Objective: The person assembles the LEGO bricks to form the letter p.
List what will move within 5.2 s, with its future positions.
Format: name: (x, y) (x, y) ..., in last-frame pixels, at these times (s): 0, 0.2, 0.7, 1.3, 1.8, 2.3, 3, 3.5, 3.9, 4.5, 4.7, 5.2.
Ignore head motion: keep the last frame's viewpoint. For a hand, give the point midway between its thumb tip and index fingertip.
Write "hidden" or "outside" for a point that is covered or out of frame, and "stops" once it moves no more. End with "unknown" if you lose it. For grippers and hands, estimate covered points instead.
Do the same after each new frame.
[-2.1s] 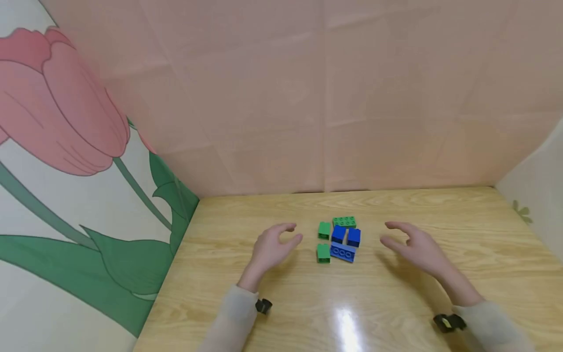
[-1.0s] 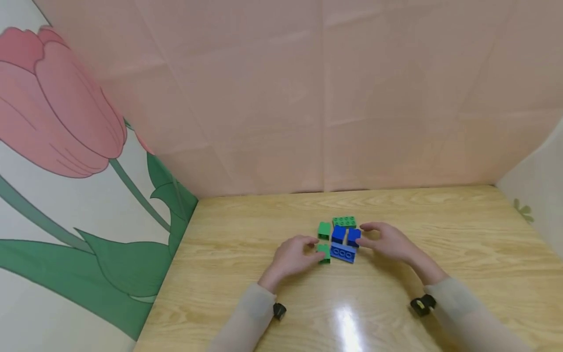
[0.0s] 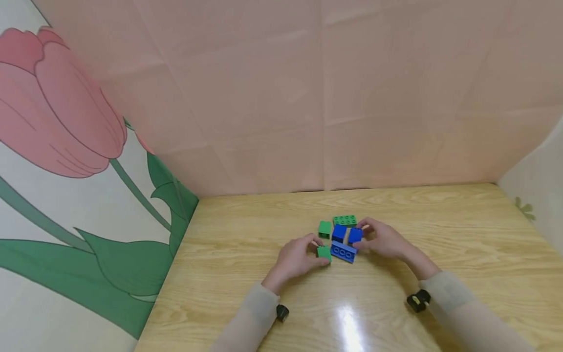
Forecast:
green square brick: (324, 253) (324, 254) (323, 257) (330, 261) (335, 266) (337, 268) (337, 268) (336, 270) (337, 270) (339, 274) stops
dark blue square brick: (355, 236) (355, 236) (357, 237) (362, 235) (366, 237) (365, 243) (351, 253) (344, 259) (341, 261) stops
left hand: (337, 255) (337, 255) (336, 258) (343, 262) (347, 270) stops
right hand: (365, 238) (366, 235) (369, 233) (373, 233) (376, 237) (374, 243) (361, 253) (352, 259) stops

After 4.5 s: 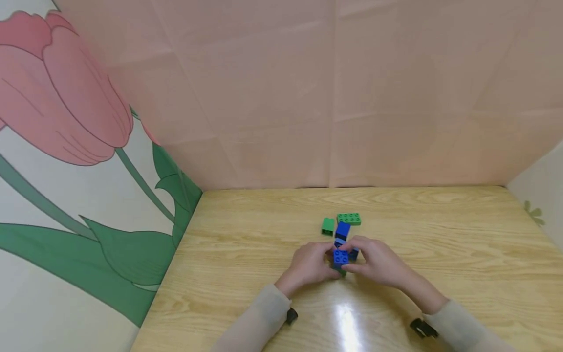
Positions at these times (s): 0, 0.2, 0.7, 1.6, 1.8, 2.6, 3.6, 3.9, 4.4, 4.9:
long light blue brick: (346, 248) (346, 248) (346, 248) (346, 248) (347, 248) (348, 247) (354, 244) (356, 249) stops
right hand: (351, 260) (352, 261) (352, 260) (365, 245) (364, 246) (362, 253) (371, 251) stops

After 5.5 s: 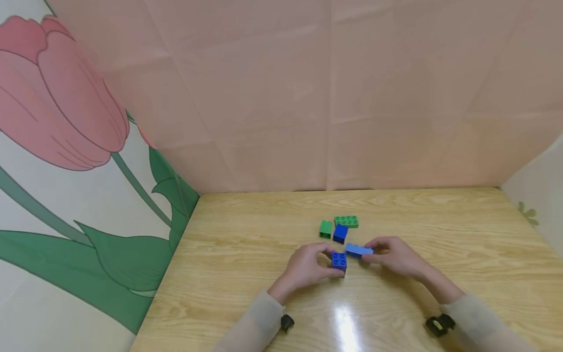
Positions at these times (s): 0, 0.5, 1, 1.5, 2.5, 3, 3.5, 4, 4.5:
long light blue brick: (359, 251) (362, 249) (360, 246) (356, 251) (347, 257) stops
right hand: (373, 254) (378, 250) (376, 246) (370, 252) (361, 260) (359, 261) (362, 261) (361, 261) (371, 238)

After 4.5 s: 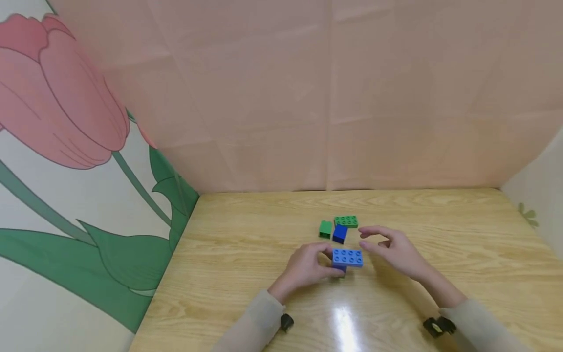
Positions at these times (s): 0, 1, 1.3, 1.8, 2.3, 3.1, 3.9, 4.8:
dark blue square brick: (340, 234) (340, 234) (340, 233) (344, 231) (348, 229) (349, 237) (342, 247) (341, 250)
right hand: (371, 238) (354, 232) (354, 234) (357, 232) (361, 231) (362, 240) (354, 247) (353, 249)

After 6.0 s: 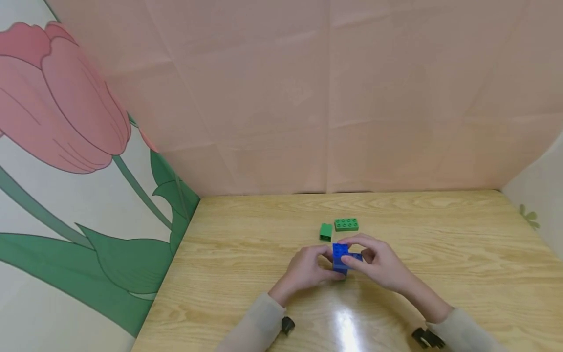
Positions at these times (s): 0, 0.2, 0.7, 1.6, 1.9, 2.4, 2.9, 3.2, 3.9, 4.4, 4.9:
right hand: (353, 252) (354, 253) (352, 252) (355, 249) (360, 233) (351, 231) (341, 230) (338, 230) (339, 233) (340, 235) (342, 231)

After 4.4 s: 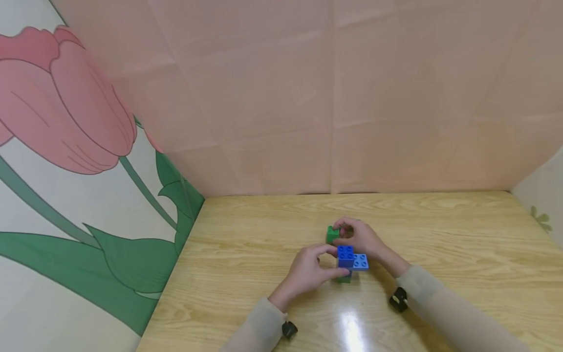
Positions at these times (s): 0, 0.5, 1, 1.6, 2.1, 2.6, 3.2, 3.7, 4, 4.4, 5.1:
green square brick: (333, 235) (333, 234) (334, 235) (344, 231) (355, 234) (366, 242) (368, 253) stops
right hand: (345, 236) (346, 232) (345, 233) (354, 229) (366, 232) (379, 240) (383, 251) (384, 256) stops

